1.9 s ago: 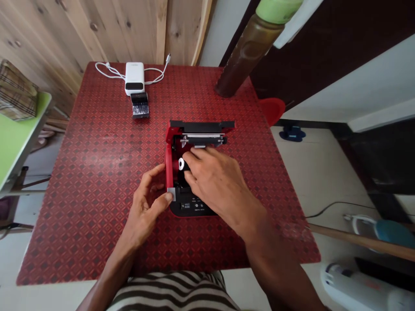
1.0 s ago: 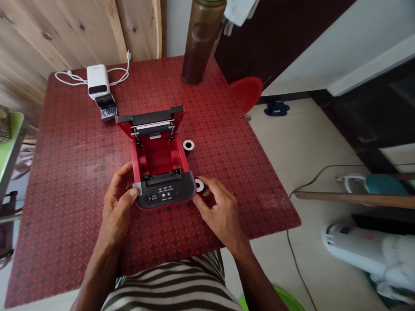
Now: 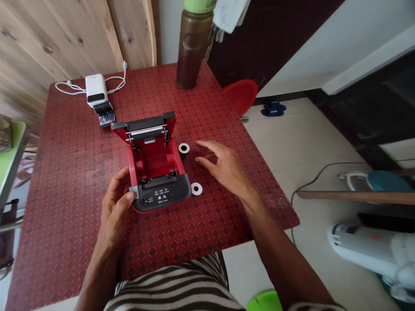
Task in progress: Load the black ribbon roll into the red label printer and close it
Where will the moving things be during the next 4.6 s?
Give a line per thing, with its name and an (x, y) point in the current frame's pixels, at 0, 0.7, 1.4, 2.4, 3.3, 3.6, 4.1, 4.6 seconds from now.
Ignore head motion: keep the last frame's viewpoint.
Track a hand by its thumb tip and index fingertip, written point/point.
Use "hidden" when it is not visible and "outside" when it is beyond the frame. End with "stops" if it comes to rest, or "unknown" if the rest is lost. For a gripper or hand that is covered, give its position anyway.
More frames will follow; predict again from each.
black marbled ribbon roll: (184, 150) (208, 149) (165, 196) (149, 161) (155, 170) (156, 172) (153, 167) (155, 164)
right hand: (198, 158)/(192, 145) (203, 166)/(204, 151) (172, 212)/(160, 197) (159, 169)/(149, 156) unknown

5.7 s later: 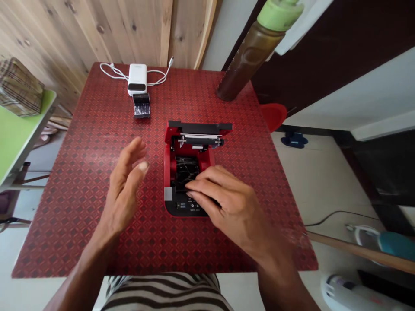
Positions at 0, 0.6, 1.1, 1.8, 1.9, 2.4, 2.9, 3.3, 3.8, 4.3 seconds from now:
left hand: (145, 162)/(144, 141) (169, 134)/(175, 127) (173, 171)/(174, 162) (174, 177)/(169, 152) (173, 177)/(169, 153) (170, 187)/(165, 164) (169, 186)/(167, 163) (172, 185)/(169, 164) (185, 205)/(167, 160) (187, 208)/(167, 161)
right hand: (191, 185)/(184, 192) (200, 194)/(186, 191) (199, 195)/(191, 190) (197, 191)/(199, 175) (198, 193)/(199, 175) (225, 199)/(229, 184) (231, 194)/(233, 181) (225, 193)/(224, 182) (198, 161)/(184, 162) (188, 159)/(176, 157)

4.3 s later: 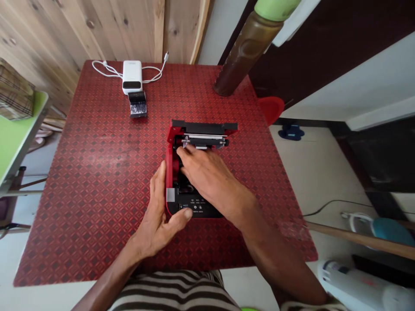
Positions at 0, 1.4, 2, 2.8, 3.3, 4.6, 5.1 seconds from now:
black ribbon roll with white core: (228, 204) (228, 204) (228, 204) (228, 204) (225, 202) (230, 208) (189, 171)
black marbled ribbon roll: (185, 168) (268, 177) (232, 147) (220, 153) stops
right hand: (188, 158)/(175, 156) (246, 174)/(252, 160) (221, 149)/(226, 141) (237, 196)/(226, 176) (220, 204)/(215, 196) (225, 216)/(212, 198) (197, 171)/(184, 171)

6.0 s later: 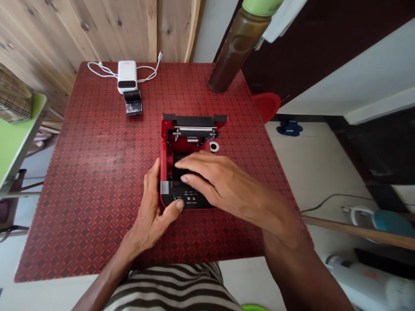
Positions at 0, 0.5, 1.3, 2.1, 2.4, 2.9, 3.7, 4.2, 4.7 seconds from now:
left hand: (180, 199)/(162, 158) (178, 198)/(160, 158) (168, 156)/(163, 145) (157, 137)/(160, 133) (155, 142)/(152, 136) (161, 119)/(165, 114) (176, 168)/(167, 139) (175, 167)/(167, 142) (158, 182)/(160, 164)
right hand: (182, 172)/(174, 177) (186, 180)/(175, 190) (200, 178)/(185, 186) (202, 186)/(193, 185) (203, 185)/(194, 185) (201, 187)/(193, 183) (195, 192)/(188, 188) (194, 187)/(192, 176) (215, 197)/(224, 177)

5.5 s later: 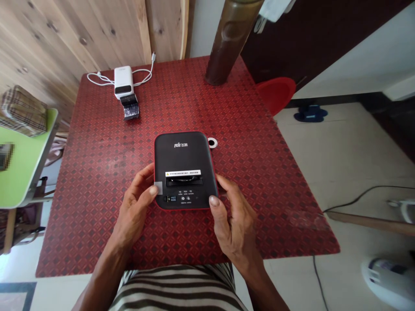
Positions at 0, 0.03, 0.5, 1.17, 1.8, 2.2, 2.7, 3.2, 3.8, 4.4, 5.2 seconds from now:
black ribbon roll with white core: hidden hidden hidden (182, 167) (182, 167) (180, 168) (178, 164) (178, 160) (245, 181) (223, 193) (224, 193)
black marbled ribbon roll: (211, 143) (211, 143) (211, 143) (211, 143) (211, 143) (211, 143) (211, 143) (211, 143) (211, 143) (211, 143) (226, 143)
right hand: (211, 196)/(210, 175) (212, 196)/(210, 175) (212, 203)/(210, 175) (208, 202)/(204, 178) (215, 199)/(211, 174) (188, 172)/(180, 177) (180, 156)/(172, 160) (182, 157)/(170, 156) (229, 185)/(235, 175) (218, 200)/(216, 187) (218, 150)/(220, 140)

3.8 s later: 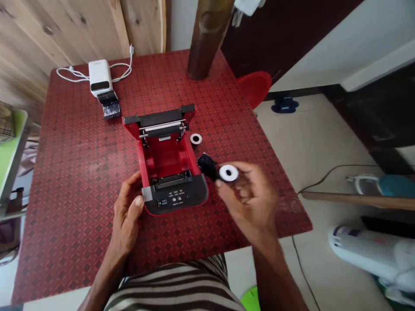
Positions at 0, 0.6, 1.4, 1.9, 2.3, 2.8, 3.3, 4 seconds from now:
black ribbon roll with white core: (228, 175) (209, 189) (210, 189) hidden hidden hidden hidden hidden
black marbled ribbon roll: (195, 141) (195, 141) (209, 139) (179, 172) (157, 186) (171, 176) (182, 181) (169, 163)
right hand: (214, 180)/(219, 171) (205, 196)/(203, 183) (202, 147)/(203, 136) (180, 185)/(167, 168) (154, 224)/(148, 171) (173, 204)/(162, 180) (166, 214)/(175, 171) (173, 166)/(163, 163)

